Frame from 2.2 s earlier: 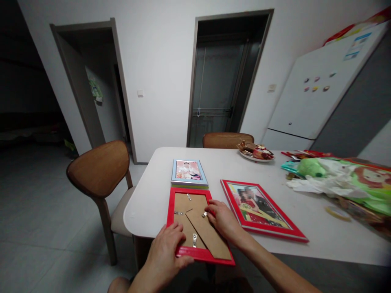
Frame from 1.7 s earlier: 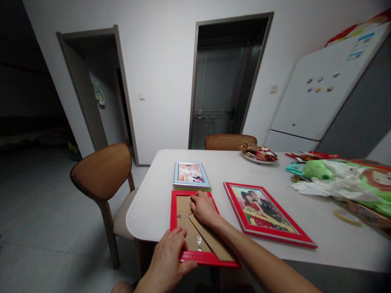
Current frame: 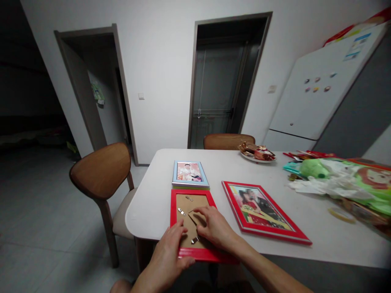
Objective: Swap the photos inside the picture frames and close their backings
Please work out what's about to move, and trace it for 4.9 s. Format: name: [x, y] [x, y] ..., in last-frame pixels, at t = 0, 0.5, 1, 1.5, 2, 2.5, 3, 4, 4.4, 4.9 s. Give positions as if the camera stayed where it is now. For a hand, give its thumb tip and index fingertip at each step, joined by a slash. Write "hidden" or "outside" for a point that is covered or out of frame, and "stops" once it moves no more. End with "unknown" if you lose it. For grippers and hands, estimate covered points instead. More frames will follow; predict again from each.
brown backing board of the red frame: [197, 221] [183, 214] [156, 218] [151, 217] stops
purple wedding photo with cream back: hidden [199, 218] [199, 218] [197, 213] [172, 215] [175, 219] [172, 218] [195, 211] [202, 215] [201, 217]
left hand: [187, 260]/[188, 230] [166, 215]/[162, 205] [143, 218]/[142, 207] [214, 240]/[216, 220] [157, 223]/[152, 210] [160, 229]/[158, 214] [168, 251]/[179, 226] [176, 216]/[173, 203] [189, 247]/[191, 226] [189, 248]/[192, 231]
right hand: [200, 225]/[193, 211] [199, 211]/[194, 198] [218, 215]/[217, 198] [214, 208]/[217, 192] [222, 212]/[220, 200] [218, 213]/[215, 201] [191, 215]/[191, 201] [206, 204]/[200, 197] [211, 204]/[205, 195] [211, 203]/[210, 202]

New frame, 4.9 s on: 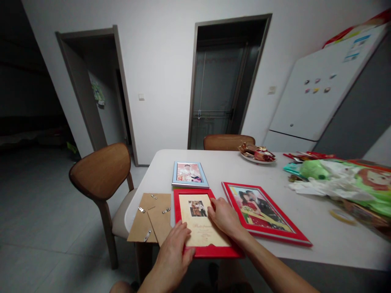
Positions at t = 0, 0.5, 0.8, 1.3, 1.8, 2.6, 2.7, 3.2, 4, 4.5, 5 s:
brown backing board of the red frame: [153, 216] [153, 216] [153, 216] [153, 214] [199, 218] stops
left hand: [189, 250]/[192, 233] [193, 265]/[196, 236] [187, 263]/[188, 229] [141, 235]/[144, 219] [196, 246]/[197, 230] [197, 249]/[196, 234] [197, 255]/[196, 236] [196, 253]/[195, 236] [194, 253]/[194, 229] [192, 256]/[193, 231] [192, 262]/[191, 235]
right hand: [211, 205]/[211, 204] [194, 217]/[190, 207] [189, 222]/[185, 215] [158, 238]/[156, 218] [222, 239]/[211, 225] [213, 236]/[207, 225] [214, 229]/[207, 221] [211, 213]/[211, 218] [199, 234]/[190, 225] [188, 217]/[180, 214] [190, 194]/[193, 197]

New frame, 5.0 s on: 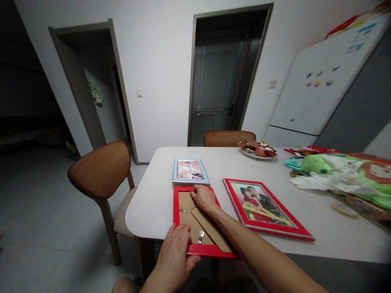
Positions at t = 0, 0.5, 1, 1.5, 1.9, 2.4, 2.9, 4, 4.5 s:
red picture frame: [199, 218] [197, 221] [199, 218] [209, 201] [244, 192] [262, 202] [264, 205] stops
brown backing board of the red frame: [199, 218] [199, 218] [201, 218] [220, 196] hidden hidden hidden hidden hidden
purple wedding photo with cream back: hidden hidden hidden hidden [246, 189] [263, 200] [264, 203] stops
light blue picture frame: [190, 170] [190, 170] [190, 170] [190, 170] [190, 170] [190, 170] [190, 170] [202, 197] [198, 218]
pink portrait photo with cream back: [190, 169] [190, 169] [190, 169] [190, 169] [190, 169] [190, 169] [190, 169] [197, 196] hidden
left hand: [194, 259]/[193, 233] [193, 258]/[198, 235] [190, 254]/[193, 235] [208, 234]/[208, 223] [245, 210]/[226, 190] [246, 224]/[241, 208] [197, 213]/[196, 203] [205, 228]/[199, 203] [181, 236]/[170, 215]
right hand: [191, 191]/[194, 195] [206, 211]/[202, 213] [205, 252]/[197, 247] [224, 213]/[211, 211] [262, 198]/[254, 187] [284, 203]/[275, 194] [199, 189]/[195, 180] [210, 217]/[205, 199] [192, 254]/[180, 243]

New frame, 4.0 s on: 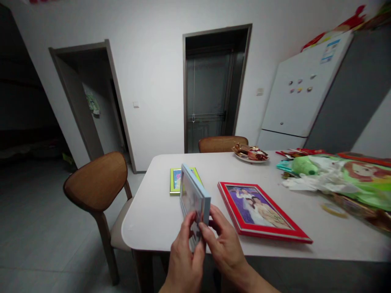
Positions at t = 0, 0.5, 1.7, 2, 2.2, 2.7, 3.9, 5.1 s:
light blue picture frame: [194, 203] [193, 226] [191, 228] [191, 229] [191, 228] [192, 229] [191, 229] [192, 223]
brown backing board of the blue frame: hidden [193, 224] [191, 228] [191, 228] [191, 228] [191, 228] [180, 218] [145, 226]
pink portrait photo with cream back: [191, 203] hidden hidden hidden hidden hidden hidden [189, 219]
left hand: [197, 235]/[191, 210] [176, 245]/[165, 224] [186, 272]/[182, 258] [185, 272]/[181, 257] [184, 272]/[180, 258] [185, 271]/[180, 258] [170, 228]/[169, 215] [199, 242]/[201, 220]
right hand: [201, 224]/[196, 206] [188, 263]/[175, 252] [191, 223]/[187, 222] [191, 230]/[185, 227] [199, 251]/[191, 246] [189, 207]/[187, 208] [190, 223]/[185, 210] [203, 211]/[207, 193]

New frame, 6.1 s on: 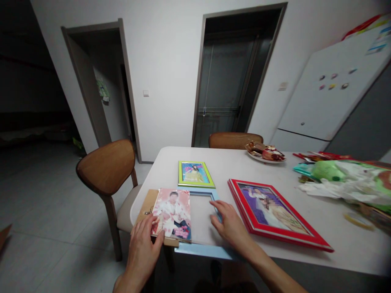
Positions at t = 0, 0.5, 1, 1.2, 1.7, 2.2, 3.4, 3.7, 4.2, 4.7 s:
brown backing board of the blue frame: [156, 214] [156, 214] [156, 214] [156, 214] [156, 214] [157, 212] [202, 218] stops
pink portrait photo with cream back: [172, 214] [171, 207] [198, 208] [209, 214] [202, 216] [202, 216] hidden hidden hidden hidden
left hand: [160, 230]/[159, 218] [176, 233]/[180, 210] [183, 214]/[180, 203] [185, 227]/[182, 211] [190, 240]/[193, 229] [156, 242]/[157, 218] [202, 252]/[199, 233] [201, 263]/[199, 246] [198, 260]/[198, 245] [197, 259]/[197, 243]
right hand: [213, 215]/[209, 203] [187, 207]/[186, 187] [209, 206]/[208, 193] [218, 206]/[219, 193] [213, 208]/[212, 203] [192, 217]/[190, 206] [220, 236]/[212, 224] [217, 236]/[210, 224] [209, 210]/[207, 213] [217, 212]/[212, 211]

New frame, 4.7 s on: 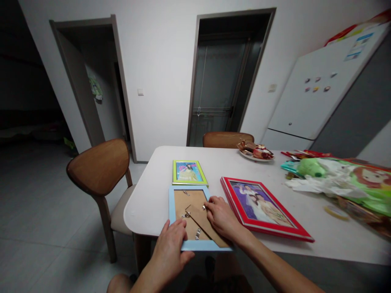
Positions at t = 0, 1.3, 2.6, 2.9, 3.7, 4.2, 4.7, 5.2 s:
light blue picture frame: [194, 215] [194, 216] [194, 217] [194, 219] [193, 217] [225, 194] [266, 200] [263, 200]
pink portrait photo with cream back: hidden hidden hidden hidden hidden [227, 192] [264, 197] [262, 198]
left hand: [190, 255]/[190, 240] [187, 255]/[188, 230] [187, 257]/[188, 230] [186, 256]/[188, 231] [186, 255]/[195, 238] [229, 218]/[212, 197] [249, 219]/[242, 200] [199, 212]/[197, 199]
right hand: [210, 209]/[205, 209] [180, 212]/[181, 219] [186, 188]/[188, 188] [193, 205]/[190, 210] [218, 217]/[213, 206] [240, 203]/[232, 191] [285, 200]/[277, 192] [207, 192]/[203, 181]

